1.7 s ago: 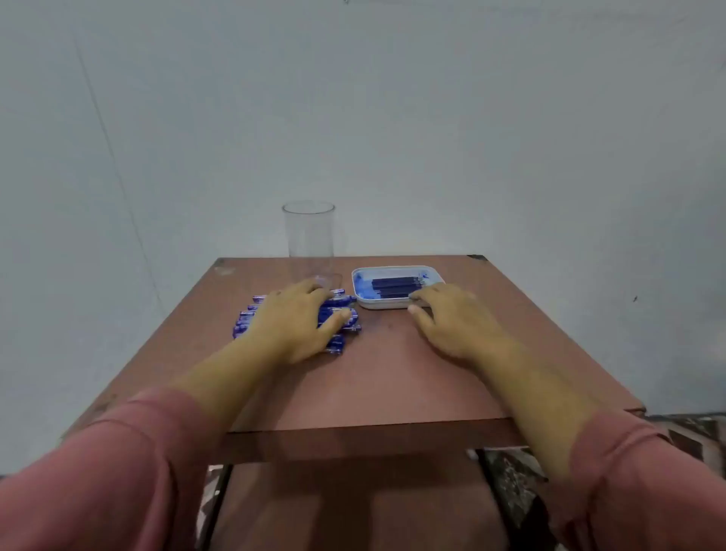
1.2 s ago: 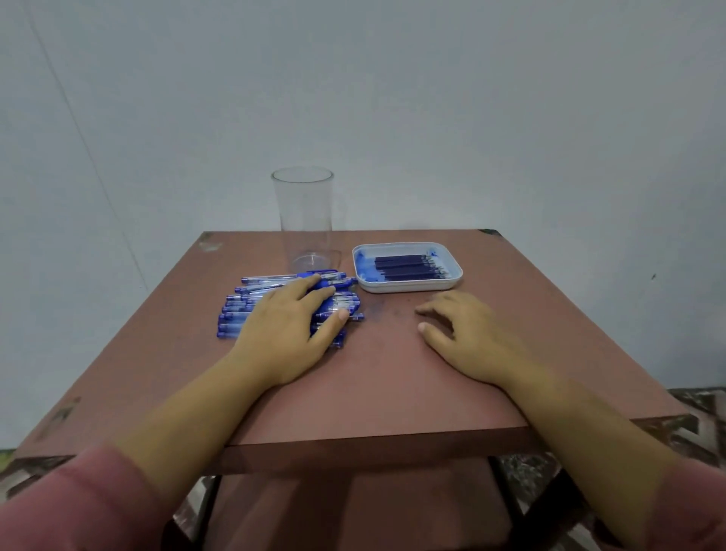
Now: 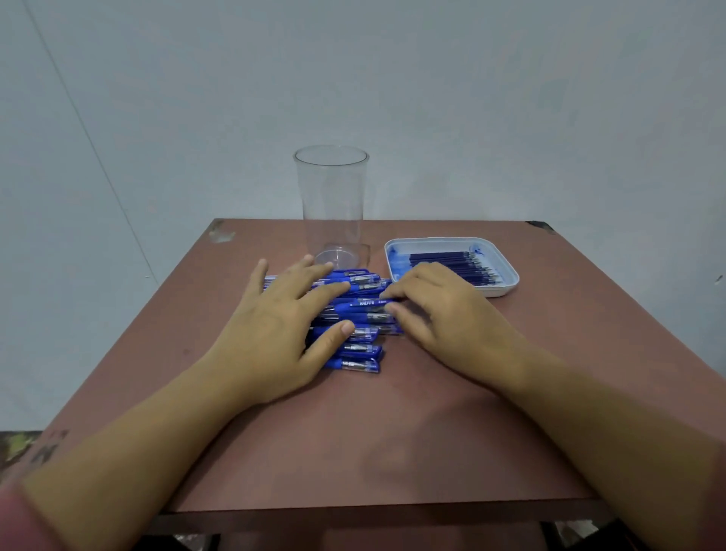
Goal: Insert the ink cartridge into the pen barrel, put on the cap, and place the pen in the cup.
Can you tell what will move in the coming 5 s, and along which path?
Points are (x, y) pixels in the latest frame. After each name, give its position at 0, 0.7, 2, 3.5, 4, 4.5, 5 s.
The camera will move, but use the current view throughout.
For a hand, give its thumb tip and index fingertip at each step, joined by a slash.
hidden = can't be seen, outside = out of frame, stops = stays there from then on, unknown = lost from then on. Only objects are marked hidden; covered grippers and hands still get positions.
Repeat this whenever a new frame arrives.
blue gel pen barrel: (338, 304) (388, 307) (361, 307) (366, 310) (368, 312) (369, 312) (367, 306)
clear pen cap with blue clip: (379, 303) (436, 308) (439, 348) (430, 348) stops
left hand: (348, 321)/(346, 286) (402, 312)/(419, 293) (393, 319)/(403, 299) (401, 318)/(413, 297) (402, 316)/(406, 297) (400, 317)/(405, 298) (402, 311)/(409, 293)
right hand: (389, 302)/(385, 293) (447, 310)/(441, 293) (447, 351)/(442, 341) (421, 313)/(420, 305) (428, 310)/(421, 296) (425, 310)/(419, 304) (430, 306)/(423, 294)

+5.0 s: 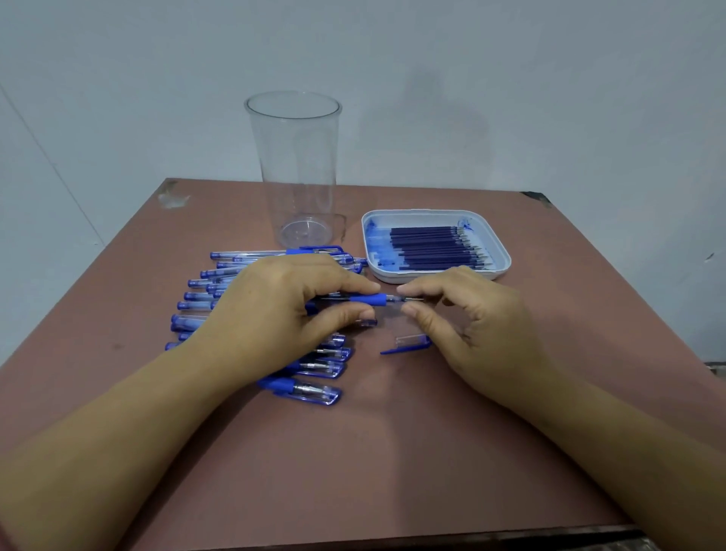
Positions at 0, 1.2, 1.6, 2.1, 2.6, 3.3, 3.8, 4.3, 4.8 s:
blue gel pen barrel: (334, 298) (320, 285) (326, 293) (330, 294) (324, 292) (325, 292) (315, 276) stops
silver cone pen tip: (408, 299) (408, 316) (404, 321) stops
blue ink cartridge: hidden (389, 287) (395, 295) (419, 295) (436, 293) (435, 308) (439, 313) stops
blue ink cartridge: hidden hidden hidden hidden hidden hidden hidden (431, 264) (447, 273)
left hand: (374, 307)/(383, 283) (355, 296)/(371, 268) (366, 304)/(377, 275) (367, 305)/(377, 280) (363, 301)/(369, 276) (366, 304)/(373, 281) (347, 288)/(355, 264) stops
right hand: (408, 298)/(401, 284) (412, 311)/(387, 309) (415, 302)/(411, 281) (417, 301)/(412, 273) (426, 292)/(420, 285) (439, 304)/(425, 295) (421, 257)/(408, 242) (416, 261)/(418, 261) (435, 278)/(435, 271)

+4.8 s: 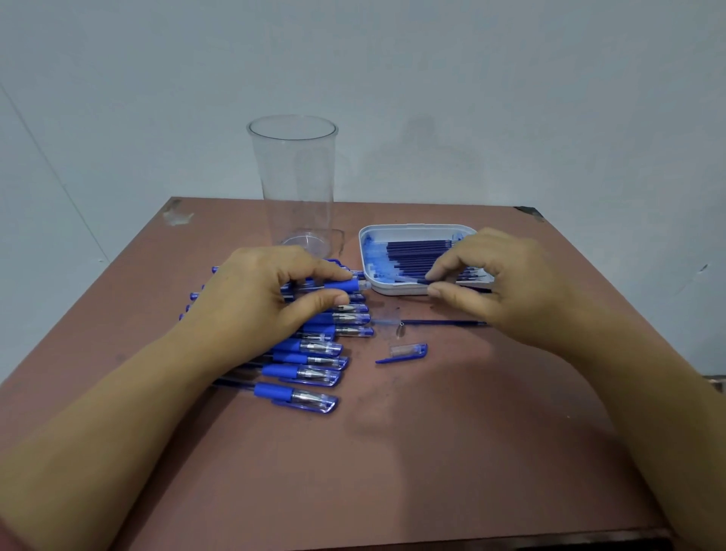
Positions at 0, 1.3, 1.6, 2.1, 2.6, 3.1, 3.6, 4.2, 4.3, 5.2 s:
silver cone pen tip: (400, 329) (400, 329) (400, 329) (400, 329) (400, 329) (400, 329) (400, 329) (400, 329) (400, 329) (392, 286)
blue ink cartridge: (440, 283) (431, 283) (426, 289) (427, 285) (420, 282) (418, 292) (406, 287) (375, 286) stops
left hand: (348, 297)/(355, 274) (351, 291)/(354, 269) (347, 293)/(358, 272) (348, 290)/(356, 271) (336, 278)/(346, 267) (346, 295)/(353, 277) (347, 300)/(359, 280) stops
right hand: (429, 288)/(429, 282) (423, 288)/(418, 283) (415, 298)/(413, 291) (417, 290)/(415, 286) (414, 287)/(410, 281) (408, 287)/(407, 289) (411, 293)/(403, 283) (399, 293)/(381, 279) (409, 301)/(392, 281) (394, 291)/(393, 283)

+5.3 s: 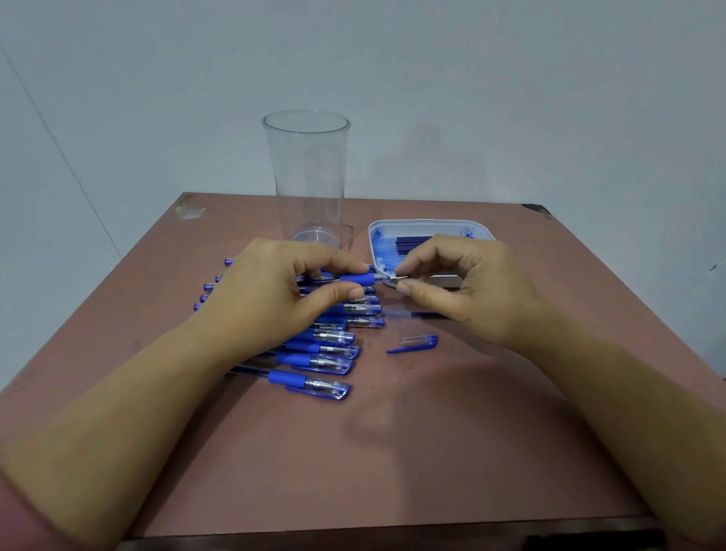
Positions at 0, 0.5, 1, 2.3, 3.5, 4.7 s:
clear pen cap with blue clip: (414, 343) (414, 343) (414, 343) (414, 343) (417, 269) (402, 266)
silver cone pen tip: (398, 278) (394, 281) (388, 281) (388, 276) (381, 260) hidden
left hand: (365, 292)/(376, 272) (368, 289)/(375, 268) (366, 291)/(371, 269) (365, 285)/(373, 265) (361, 266)/(365, 255) (372, 280)/(369, 254)
right hand: (397, 286)/(400, 276) (387, 290)/(386, 269) (387, 287)/(380, 261) (386, 283)/(393, 273) (415, 275)/(419, 267) (382, 269)/(380, 260)

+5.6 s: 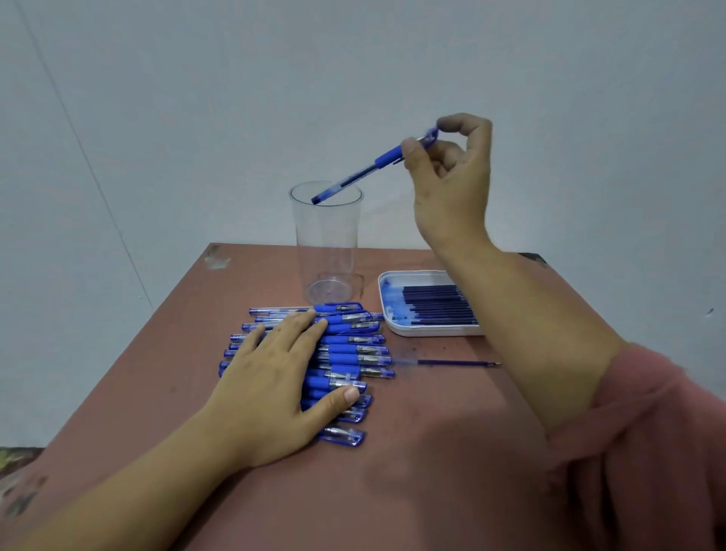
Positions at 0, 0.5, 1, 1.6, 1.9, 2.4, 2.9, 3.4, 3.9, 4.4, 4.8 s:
blue gel pen barrel: (370, 169) (334, 246) stops
clear pen cap with blue clip: (423, 140) (351, 218) stops
blue gel pen barrel: hidden hidden (332, 359) (323, 353) (359, 331) (356, 339) (361, 339) (359, 342) (353, 339) (341, 332) (338, 335)
clear pen cap with blue clip: hidden hidden (375, 360) (381, 349) (418, 325) (406, 334) (407, 334) (406, 339) (418, 322) (416, 341) (411, 385)
left hand: (353, 386)/(328, 314) (350, 385)/(329, 311) (352, 385)/(328, 312) (350, 385)/(329, 310) (372, 356)/(370, 305) (389, 347)/(397, 332) (380, 339)/(404, 327) (386, 349)/(403, 336) (379, 335)/(403, 319) (377, 342)/(380, 325) (364, 339)/(378, 317)
right hand: (409, 141)/(440, 128) (350, 204)/(353, 188) (381, 372)/(378, 346) (384, 355)/(383, 345) (419, 331)/(421, 323) (408, 337)/(409, 332) (411, 333)/(412, 334) (405, 341)/(409, 340) (412, 329)/(413, 318) (416, 350)/(414, 339) (410, 396)/(404, 384)

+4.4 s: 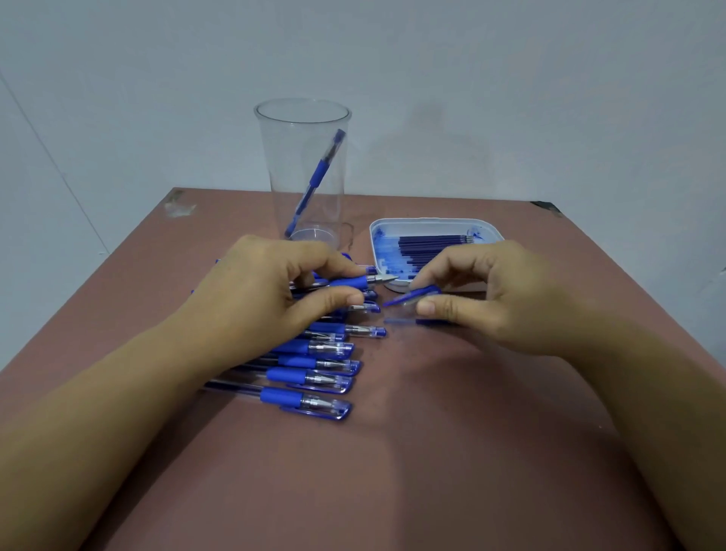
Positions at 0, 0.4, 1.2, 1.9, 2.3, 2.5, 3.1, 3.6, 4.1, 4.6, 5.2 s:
blue gel pen barrel: (320, 285) (317, 289) (326, 296) (324, 295) (324, 295) (324, 294) (324, 293) (323, 291) (306, 279) (310, 283) (318, 291)
clear pen cap with blue clip: (415, 298) (408, 350) stops
silver cone pen tip: (383, 277) (383, 280) (392, 290) (388, 291) (392, 295) (385, 291) (388, 290) (395, 286) (430, 294) (403, 335) (403, 335)
left hand: (366, 299)/(371, 277) (350, 296)/(368, 268) (354, 298)/(376, 279) (357, 305)/(378, 277) (356, 306)/(376, 279) (353, 305)/(374, 278) (353, 305)/(372, 278) (358, 293)/(377, 274) (339, 287)/(356, 265) (340, 293)/(355, 269) (347, 299)/(365, 280)
right hand: (415, 308)/(413, 295) (407, 363)/(400, 349) (395, 293)/(386, 287) (386, 292)/(381, 291) (385, 304)/(380, 293) (386, 286)/(385, 294) (384, 296)/(383, 289) (388, 298)/(390, 285) (427, 298)/(418, 293) (418, 316)/(396, 304) (415, 295)/(412, 279)

